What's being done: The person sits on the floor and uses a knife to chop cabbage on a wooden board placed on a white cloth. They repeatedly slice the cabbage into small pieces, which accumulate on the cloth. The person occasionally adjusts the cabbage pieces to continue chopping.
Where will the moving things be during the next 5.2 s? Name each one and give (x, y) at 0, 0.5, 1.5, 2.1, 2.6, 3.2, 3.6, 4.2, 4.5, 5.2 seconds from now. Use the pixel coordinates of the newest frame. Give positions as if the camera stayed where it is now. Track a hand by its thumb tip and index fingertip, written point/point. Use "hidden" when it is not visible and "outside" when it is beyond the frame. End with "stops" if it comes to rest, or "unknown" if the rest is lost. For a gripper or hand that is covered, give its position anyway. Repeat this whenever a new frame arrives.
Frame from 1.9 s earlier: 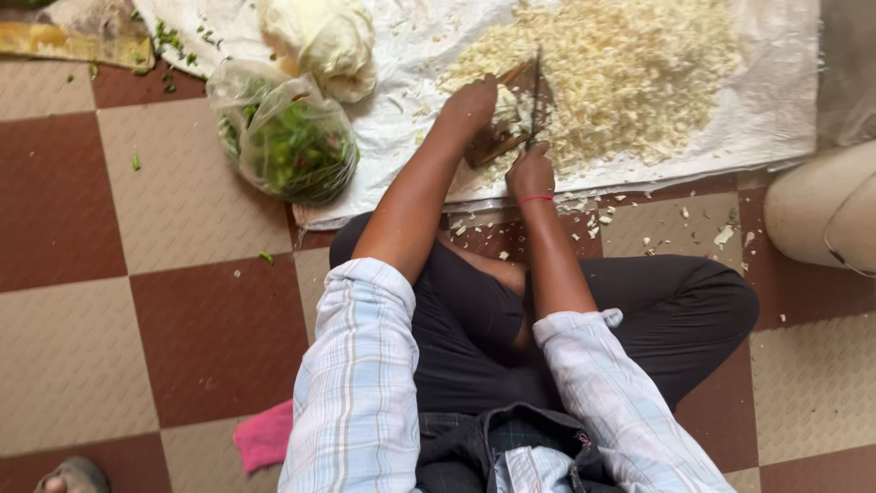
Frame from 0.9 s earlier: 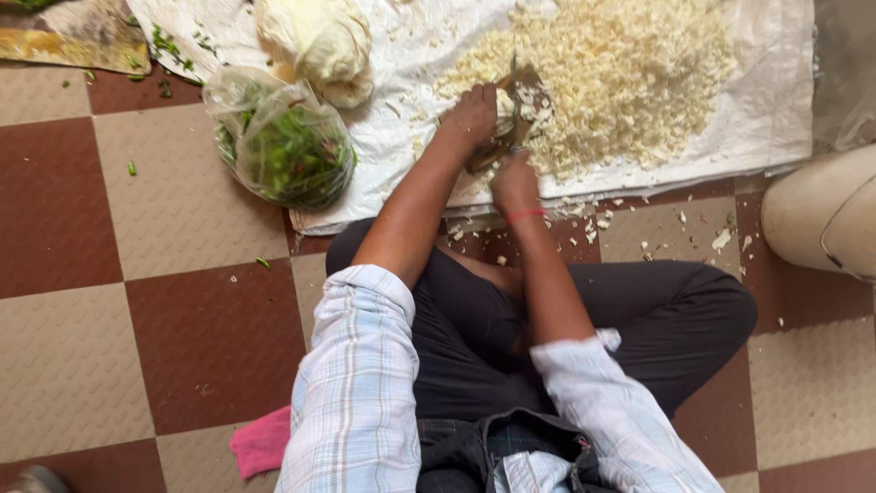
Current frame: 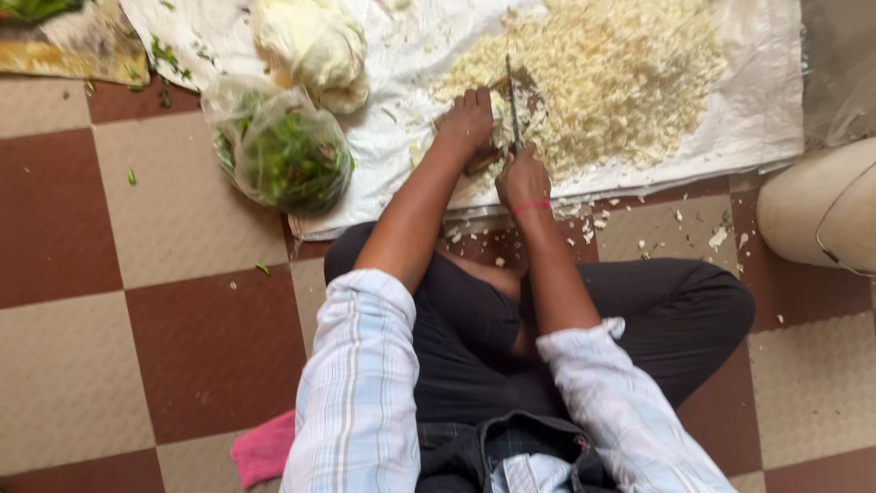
black-handled knife: (513, 107) (509, 113) (557, 92) (523, 91) (517, 113) (507, 127) (539, 109) (503, 103) (518, 99) (532, 106)
left hand: (494, 125)/(487, 80) (491, 123)/(483, 77) (490, 116)/(486, 71) (486, 125)/(488, 83) (492, 106)/(490, 83) (488, 105)/(487, 76) (487, 121)/(488, 79) (490, 106)/(489, 79) stops
right hand: (508, 154)/(532, 147) (504, 154)/(526, 150) (528, 145)/(538, 151) (506, 154)/(522, 156) (506, 162)/(532, 150) (503, 157)/(528, 152) (526, 153)/(550, 151) (499, 150)/(515, 146) (504, 154)/(526, 152) (511, 155)/(529, 157)

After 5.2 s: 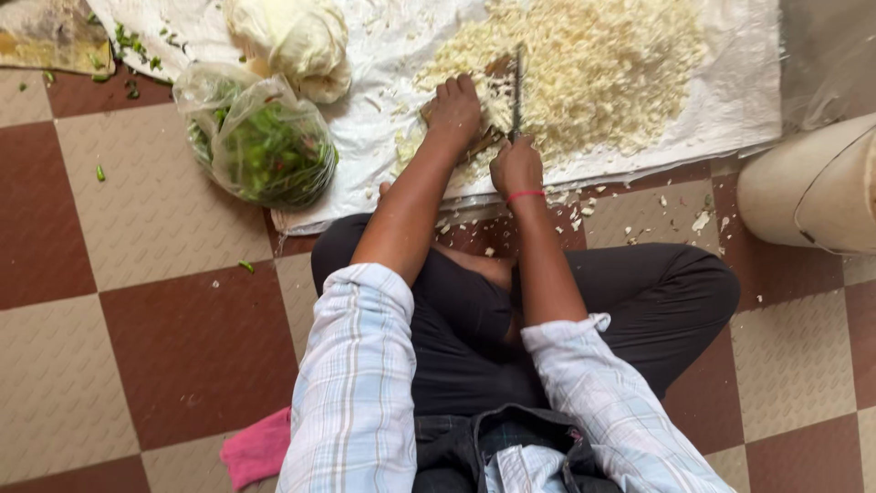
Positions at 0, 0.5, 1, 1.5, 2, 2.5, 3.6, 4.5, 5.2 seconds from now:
black-handled knife: (517, 93) (512, 109) (529, 96) (495, 100) (507, 99) (492, 96) (523, 96) (489, 88) (493, 112)
left hand: (476, 97)/(465, 68) (474, 101)/(465, 73) (469, 108)/(473, 69) (472, 112)/(471, 68) (471, 115)/(469, 68) (474, 101)/(469, 65) (477, 105)/(464, 64) (473, 95)/(468, 60) (476, 109)/(469, 69)
right hand: (498, 143)/(515, 145) (501, 149)/(525, 147) (515, 139)/(537, 139) (489, 148)/(513, 144) (492, 146)/(514, 147) (491, 142)/(510, 138) (498, 153)/(512, 150) (485, 131)/(504, 128) (484, 147)/(507, 143)

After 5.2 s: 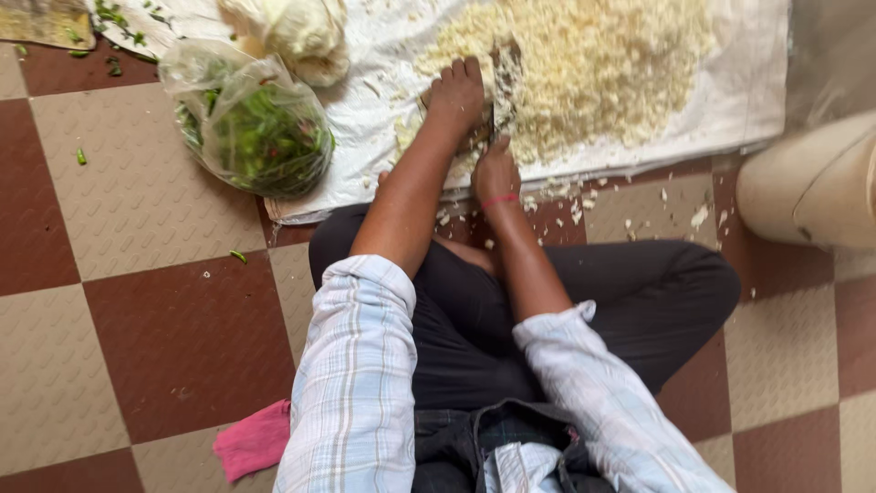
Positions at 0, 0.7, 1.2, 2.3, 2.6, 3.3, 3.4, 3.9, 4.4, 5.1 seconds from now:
black-handled knife: (494, 99) (510, 91) (522, 54) (496, 88) (513, 88) (528, 83) (526, 83) (508, 58) (491, 63) (505, 81)
left hand: (478, 96)/(471, 53) (483, 115)/(471, 55) (478, 88)/(483, 51) (479, 80)/(477, 49) (476, 87)/(471, 48) (476, 97)/(471, 55) (475, 95)/(470, 49) (488, 114)/(469, 54) (484, 76)/(472, 44) (480, 84)/(469, 50)
right hand: (485, 135)/(508, 131) (505, 137)/(530, 133) (501, 116)/(512, 124) (492, 135)/(514, 128) (500, 137)/(520, 136) (513, 128)/(530, 130) (511, 126)/(528, 131) (495, 126)/(514, 126) (490, 113)/(508, 106) (496, 127)/(517, 126)

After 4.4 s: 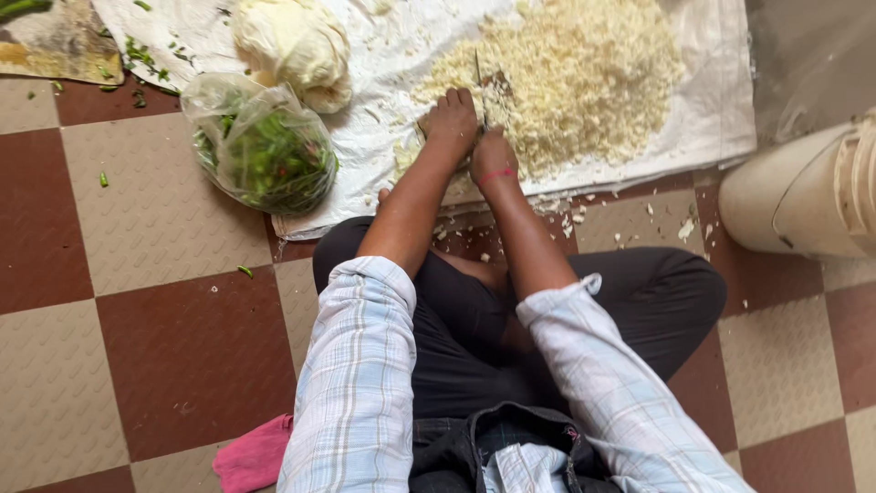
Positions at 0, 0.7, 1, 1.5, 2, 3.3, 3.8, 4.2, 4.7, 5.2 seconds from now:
black-handled knife: (482, 93) (495, 109) (484, 109) (503, 97) (512, 111) (478, 97) (487, 102) (493, 100) (508, 106) (501, 115)
left hand: (475, 104)/(463, 77) (472, 112)/(461, 83) (465, 116)/(460, 81) (465, 117)/(457, 85) (485, 155)/(457, 82) (471, 116)/(460, 87) (467, 118)/(456, 86) (469, 111)/(459, 88) (469, 106)/(458, 80) (472, 153)/(450, 76)
right hand: (482, 138)/(499, 132) (488, 150)/(508, 149) (480, 158)/(497, 155) (491, 150)/(512, 149) (497, 151)/(515, 151) (478, 140)/(496, 132) (483, 148)/(502, 147) (489, 142)/(510, 139) (495, 141)/(514, 144) (492, 152)/(506, 157)

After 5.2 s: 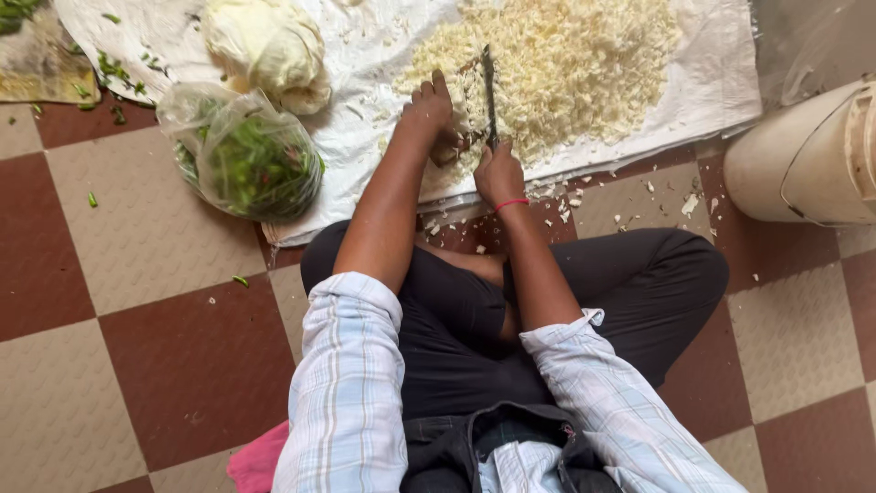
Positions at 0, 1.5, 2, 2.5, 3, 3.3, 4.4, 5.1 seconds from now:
black-handled knife: (490, 99) (464, 85) (452, 77) (463, 110) (459, 93) (456, 95) (471, 82) (482, 91)
small cabbage chunk: (456, 99) (439, 105) (441, 104) (445, 104) (450, 103) (452, 101) (458, 99) (458, 99)
left hand: (462, 142)/(434, 61) (454, 127)/(427, 80) (449, 127)/(426, 74) (468, 108)/(466, 65) (448, 119)/(432, 65) (446, 122)/(435, 71) (452, 101)/(438, 65) (448, 102)/(435, 69)
right hand: (483, 138)/(498, 143) (459, 138)/(476, 141) (452, 138)/(471, 139) (462, 149)/(457, 138) (460, 148)/(481, 147) (458, 153)/(476, 153) (475, 126)/(491, 118) (474, 135)/(495, 131)

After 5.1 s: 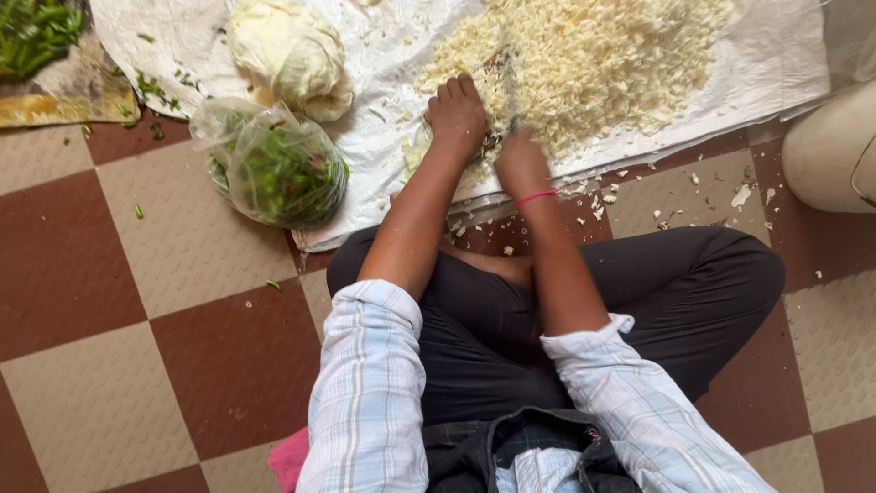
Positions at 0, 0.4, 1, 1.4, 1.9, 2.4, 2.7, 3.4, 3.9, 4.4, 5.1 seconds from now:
black-handled knife: (511, 85) (504, 78) (488, 98) (499, 93) (499, 98) (521, 97) (503, 109) (515, 92) (486, 92) (488, 83) (515, 87)
left hand: (475, 99)/(461, 65) (475, 90)/(463, 63) (475, 93)/(462, 62) (474, 94)/(462, 66) (481, 88)/(459, 61) (477, 119)/(453, 72) (482, 103)/(464, 60) (466, 108)/(454, 61) (470, 96)/(463, 70) stops
right hand: (503, 132)/(525, 126) (505, 135)/(533, 108) (493, 141)/(515, 130) (499, 136)/(518, 132) (494, 138)/(496, 131) (528, 144)/(535, 138) (495, 142)/(497, 135) (510, 142)/(535, 138) (491, 138)/(503, 130) (498, 144)/(515, 129) (510, 135)/(532, 134)

